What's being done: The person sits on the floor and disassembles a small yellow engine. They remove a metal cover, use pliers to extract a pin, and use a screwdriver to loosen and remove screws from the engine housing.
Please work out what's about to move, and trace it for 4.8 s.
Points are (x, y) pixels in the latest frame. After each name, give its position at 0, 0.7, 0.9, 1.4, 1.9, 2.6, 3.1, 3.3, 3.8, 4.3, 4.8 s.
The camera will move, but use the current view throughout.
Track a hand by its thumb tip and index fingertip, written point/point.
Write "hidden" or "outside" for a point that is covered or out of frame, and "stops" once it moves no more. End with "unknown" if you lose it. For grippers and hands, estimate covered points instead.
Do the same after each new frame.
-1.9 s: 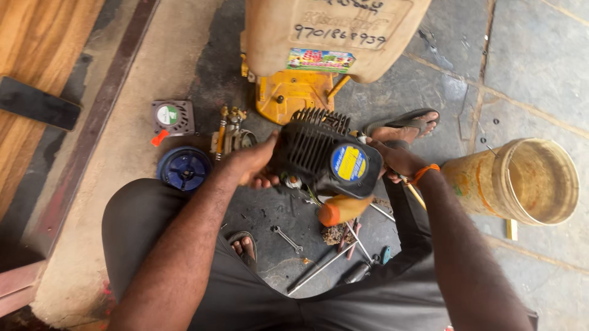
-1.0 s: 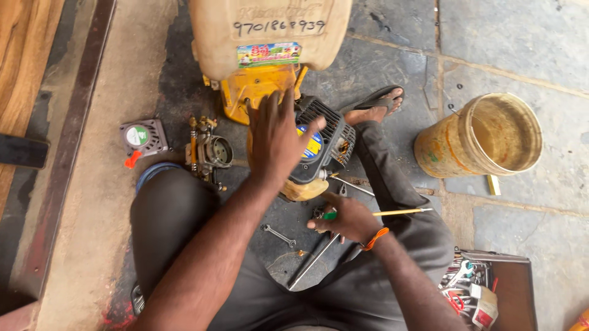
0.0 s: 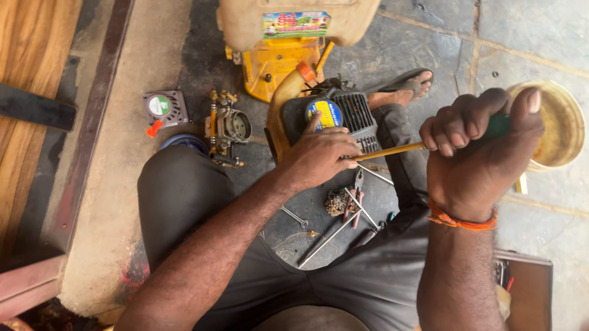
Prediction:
green-handled screwdriver with yellow shaft: (433, 143) (406, 140) (396, 147) (392, 145) (382, 136) (388, 143) (390, 152) (390, 153) (389, 149) stops
left hand: (356, 170)/(359, 158) (332, 167)/(331, 108) (324, 166)/(324, 93) (322, 160)/(328, 92) (319, 156)/(318, 89) (365, 160)/(381, 137) (372, 165)/(362, 152) (374, 161)/(382, 144) (384, 161)/(384, 141) (384, 162)/(388, 134) (377, 158)/(377, 139)
right hand: (540, 111)/(477, 151) (482, 111)/(447, 118) (479, 119)/(439, 131) (462, 110)/(435, 141) (416, 84)/(415, 102) (414, 151)/(405, 129) (431, 167)/(423, 149) (427, 162)/(414, 137) (417, 152)/(415, 131) (406, 154)/(409, 128) (405, 153)/(404, 130)

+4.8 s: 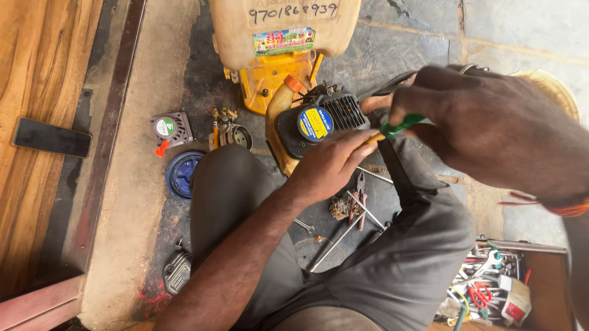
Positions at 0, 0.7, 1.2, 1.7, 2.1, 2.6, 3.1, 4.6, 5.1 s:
green-handled screwdriver with yellow shaft: (382, 134) (375, 135) (375, 138) (376, 140) (379, 140) (366, 135) (395, 136) (384, 146) (449, 131)
left hand: (373, 149)/(372, 131) (371, 152)/(357, 142) (359, 155)/(359, 143) (354, 158)/(351, 150) (338, 171)/(331, 154) (334, 166)/(331, 151) (325, 164)/(322, 162) stops
right hand: (395, 136)/(391, 116) (420, 142)/(434, 74) (370, 150)/(369, 129) (360, 152)/(370, 118) (365, 149)/(363, 130) (351, 142)/(354, 126) (367, 141)/(364, 125) (357, 154)/(357, 144) (401, 143)/(400, 134)

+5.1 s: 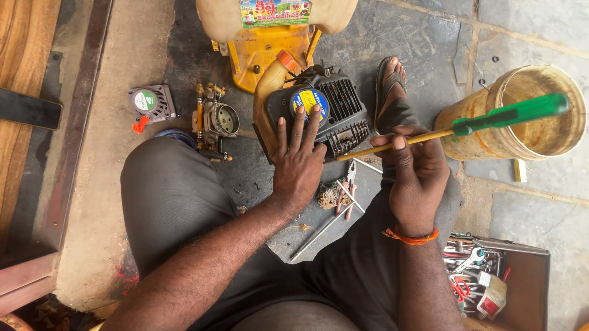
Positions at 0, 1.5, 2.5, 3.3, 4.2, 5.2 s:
green-handled screwdriver with yellow shaft: (451, 131) (399, 149) (471, 157) (434, 151) hidden (304, 195)
left hand: (316, 155)/(313, 154) (317, 156)/(311, 154) (318, 156)/(311, 156) (280, 114)/(270, 106) (225, 198)/(221, 200) (279, 129)/(255, 79)
right hand: (397, 140)/(398, 130) (356, 152)/(366, 138) (416, 146)/(424, 122) (396, 152)/(393, 143) (329, 180)/(331, 182) (362, 113)/(358, 114)

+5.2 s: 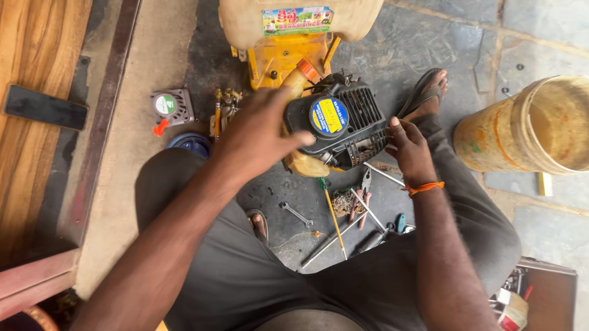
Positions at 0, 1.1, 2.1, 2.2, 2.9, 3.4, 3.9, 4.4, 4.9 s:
teal T-handle wrench: (400, 223) (400, 223) hidden hidden hidden (358, 94) (349, 92) hidden hidden
left hand: (310, 138)/(287, 86) (258, 90)/(252, 84) (256, 85)/(253, 85) (255, 84)/(256, 84) (300, 70)/(295, 61) (336, 121)/(340, 109) (331, 138)/(321, 86) (309, 162)/(301, 88) (317, 164)/(298, 93)
right hand: (394, 122)/(388, 123) (326, 215)/(326, 200) (375, 214)/(374, 214) (366, 210)/(367, 210) (523, 183)/(527, 172) (335, 99)/(350, 92) (328, 103)/(341, 76) (300, 92)/(331, 96) (302, 104)/(330, 102)

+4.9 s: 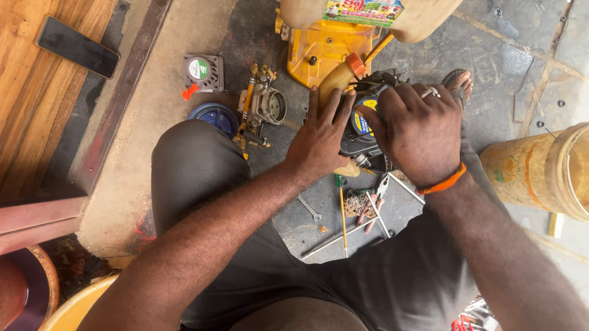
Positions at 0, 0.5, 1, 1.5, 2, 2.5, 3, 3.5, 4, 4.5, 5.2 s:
small black engine with yellow fuel tank: (366, 121) (370, 125) (369, 127) (378, 125) stops
teal T-handle wrench: hidden hidden hidden (391, 129) (391, 127) (393, 132) (393, 123) (392, 121) (404, 128) (395, 122) (402, 119)
left hand: (349, 166)/(350, 92) (355, 153)/(364, 92) (350, 160)/(343, 97) (373, 153)/(380, 113) (385, 141)/(379, 132) (371, 149)/(376, 134) (380, 146)/(383, 131) (378, 147)/(371, 126) (376, 147)/(368, 127) (370, 146)/(362, 130) (362, 146)/(355, 137)
right hand: (361, 108)/(391, 112) (346, 140)/(367, 102) (362, 139)/(378, 124) (399, 154)/(405, 113) (422, 133)/(431, 108) (384, 148)/(391, 137) (378, 135)/(386, 135) (377, 136)/(383, 133) (381, 135)/(382, 127) (375, 136)/(381, 133) (383, 137)/(387, 131)

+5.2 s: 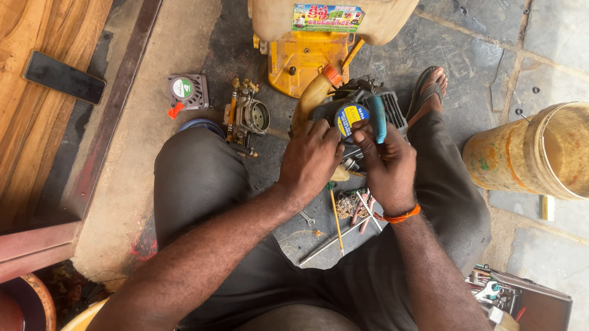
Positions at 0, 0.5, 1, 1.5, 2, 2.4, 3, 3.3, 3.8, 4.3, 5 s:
teal T-handle wrench: (377, 120) (426, 101) (378, 92) (375, 86) (360, 85) (359, 84) (358, 88) (358, 89) (345, 95) (356, 86) (359, 93)
left hand: (341, 149)/(333, 141) (319, 111)/(316, 111) (334, 102)/(330, 101) (342, 121)/(333, 115) (350, 123)/(321, 106) (353, 124)/(324, 106) (341, 171)/(315, 113) (339, 171)/(316, 115) (339, 171)/(320, 96) (349, 134)/(325, 99) (355, 109)/(345, 103)
right hand: (356, 138)/(360, 132) (389, 109)/(389, 107) (348, 104)/(355, 101) (363, 81)/(366, 70) (337, 94)/(339, 83) (336, 93)/(338, 85) (338, 102)/(336, 86) (347, 112)/(335, 89) (328, 110)/(339, 77) (372, 119)/(349, 101) (410, 91)/(412, 86)

